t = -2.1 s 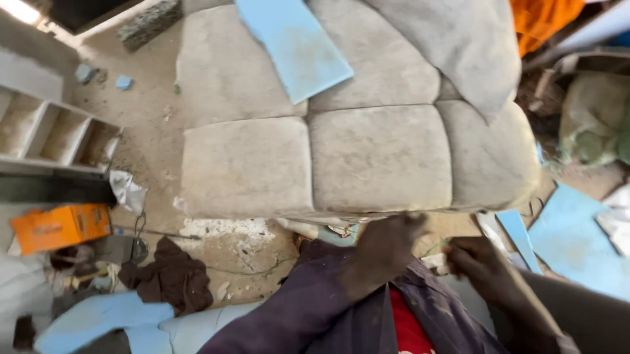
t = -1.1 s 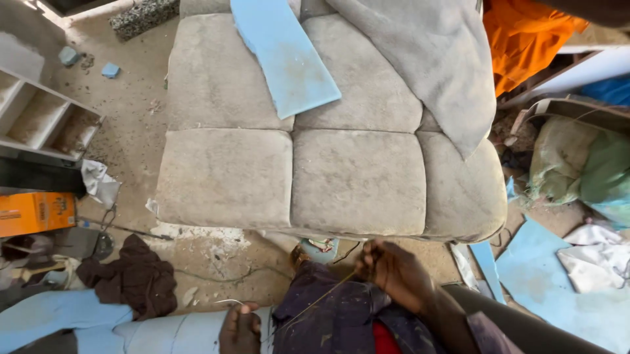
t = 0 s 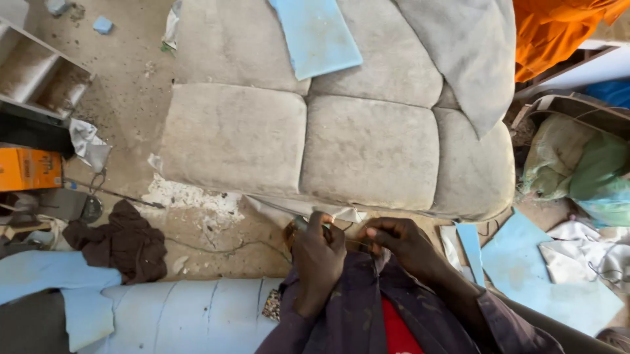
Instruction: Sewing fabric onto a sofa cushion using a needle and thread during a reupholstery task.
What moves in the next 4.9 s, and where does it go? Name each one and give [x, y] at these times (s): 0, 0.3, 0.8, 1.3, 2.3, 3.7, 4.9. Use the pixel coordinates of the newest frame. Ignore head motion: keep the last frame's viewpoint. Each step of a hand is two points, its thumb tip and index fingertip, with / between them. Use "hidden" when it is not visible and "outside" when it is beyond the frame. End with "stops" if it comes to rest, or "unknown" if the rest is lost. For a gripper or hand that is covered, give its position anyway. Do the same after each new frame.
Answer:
curved needle with thread: [330, 224] [333, 216] [340, 205] [335, 211] [343, 206] hidden [345, 217]
left hand: [332, 226]/[333, 227] [328, 221]/[336, 220] [330, 206]/[339, 206] [332, 220]/[336, 218] [342, 215]/[339, 217] [374, 251]/[393, 239] [334, 226]/[335, 221]
right hand: [366, 230]/[358, 238] [365, 235]/[357, 237] [361, 241]/[354, 244] [356, 246]/[352, 235] [376, 206]/[385, 178] [407, 246]/[410, 263] [362, 237]/[353, 239]

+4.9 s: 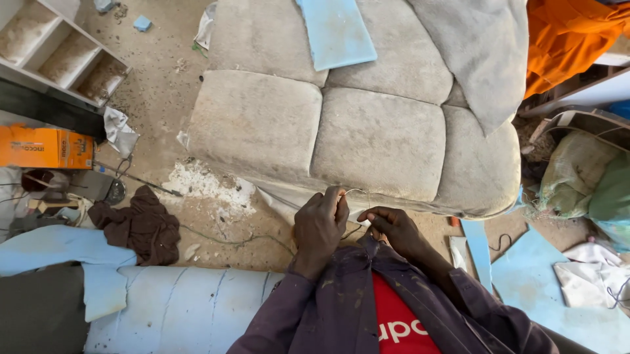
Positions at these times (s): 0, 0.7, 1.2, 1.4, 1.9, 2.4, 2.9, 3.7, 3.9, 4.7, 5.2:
curved needle with thread: [352, 191] [349, 190] [359, 195] [355, 196] [367, 197] [368, 193] [373, 191] [343, 222] [335, 231] [350, 203] [349, 206]
left hand: [342, 198]/[343, 194] [338, 195]/[347, 192] [352, 197]/[360, 193] [351, 203]/[356, 197] [361, 195]/[363, 200] [363, 197]/[362, 193] [358, 197]/[360, 191] [378, 223]/[387, 218] [325, 224]/[333, 225] [349, 210]/[349, 205] [348, 215]/[349, 212]
right hand: [368, 216]/[358, 219] [370, 217]/[361, 220] [365, 218]/[358, 221] [363, 217]/[355, 214] [401, 203]/[400, 198] [382, 202]/[394, 203] [373, 200]/[391, 210] [415, 224]/[419, 242] [373, 224]/[359, 216] [394, 192]/[387, 191] [393, 187]/[387, 187]

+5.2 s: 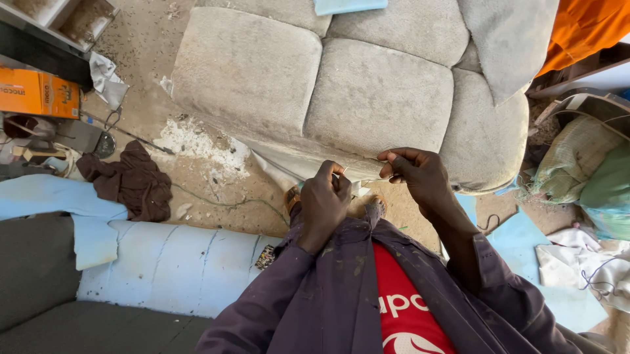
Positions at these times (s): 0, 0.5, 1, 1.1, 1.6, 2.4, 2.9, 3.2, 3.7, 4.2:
curved needle with thread: [343, 171] [340, 168] [361, 160] [360, 159] [349, 153] [370, 161] [320, 180] [293, 190] [251, 206] [327, 167]
left hand: [340, 181]/[342, 178] [337, 170]/[345, 168] [356, 163]/[362, 162] [354, 162]/[360, 160] [347, 155]/[347, 160] [361, 163]/[359, 162] [401, 180]/[405, 178] [384, 209]/[389, 205] [254, 205]/[260, 207] [322, 170]/[331, 162]
right hand: [390, 155]/[383, 155] [390, 158]/[383, 158] [394, 154]/[388, 154] [396, 156]/[388, 155] [384, 177]/[376, 176] [390, 167]/[396, 173] [399, 192]/[403, 204] [385, 214]/[409, 229] [369, 175]/[357, 176] [388, 185]/[382, 193]

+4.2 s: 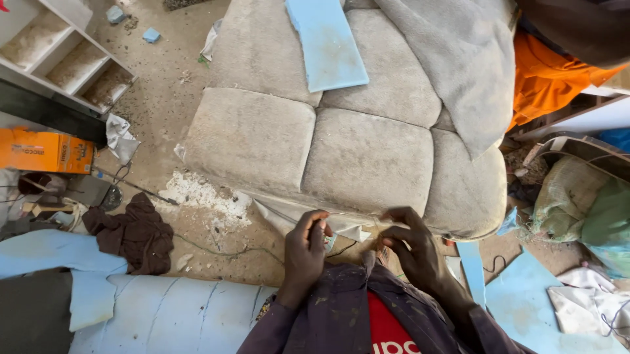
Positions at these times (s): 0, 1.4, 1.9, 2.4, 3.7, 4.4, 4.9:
curved needle with thread: [326, 220] [348, 217] [349, 216] [361, 212] [356, 211] [344, 216] [354, 212]
left hand: [322, 223]/[329, 215] [333, 226]/[337, 220] [346, 220]/[345, 218] [347, 217]/[350, 214] [350, 212]/[357, 214] [345, 221]/[345, 218] [346, 222]/[344, 227]
right hand: [384, 236]/[379, 244] [396, 210]/[388, 223] [404, 225]/[394, 229] [363, 252]/[358, 256] [362, 247]/[356, 251] [362, 272]/[352, 262] [394, 203]/[405, 185]

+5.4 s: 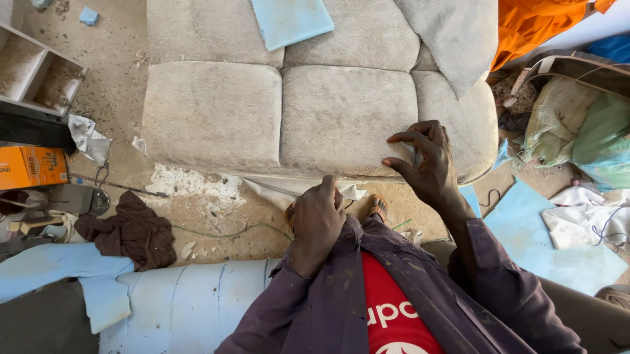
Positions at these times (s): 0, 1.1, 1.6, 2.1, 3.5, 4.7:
curved needle with thread: [339, 178] [335, 177] [333, 184] [337, 177] [344, 178] [361, 181]
left hand: [334, 192]/[336, 187] [331, 187]/[333, 189] [331, 191]/[335, 188] [325, 187]/[330, 188] [345, 193]/[342, 185] [338, 177]/[335, 177]
right hand: [384, 160]/[392, 140] [383, 160]/[392, 141] [382, 160]/[392, 141] [379, 162]/[389, 143] [377, 161]/[389, 141] [367, 188]/[374, 199]

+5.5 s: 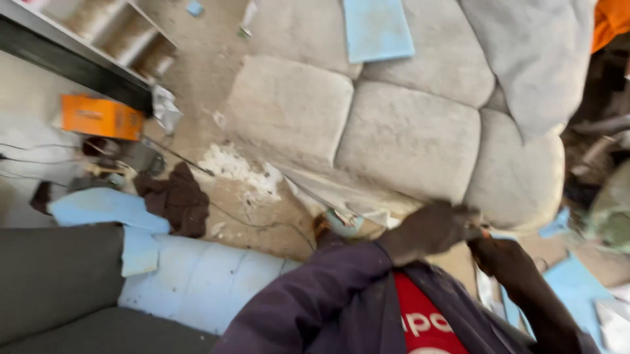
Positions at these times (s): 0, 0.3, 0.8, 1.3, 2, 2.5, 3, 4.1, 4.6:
curved needle with thread: hidden hidden [294, 210] [386, 196] [384, 198] [388, 200] [393, 191] [416, 196] hidden
left hand: [469, 231]/[487, 231] [403, 221]/[411, 226] [299, 215]/[309, 221] [377, 203]/[378, 201] [376, 205]/[379, 205] [383, 211]/[383, 208] [390, 190]/[395, 194] [403, 191]/[396, 191] [460, 209]/[456, 211]
right hand: [479, 258]/[475, 253] [438, 233]/[442, 253] [417, 209]/[401, 209] [436, 211]/[422, 208] [430, 217]/[417, 216] [428, 220]/[415, 219] [406, 230]/[395, 229] [421, 202]/[431, 217] [449, 221]/[453, 231]

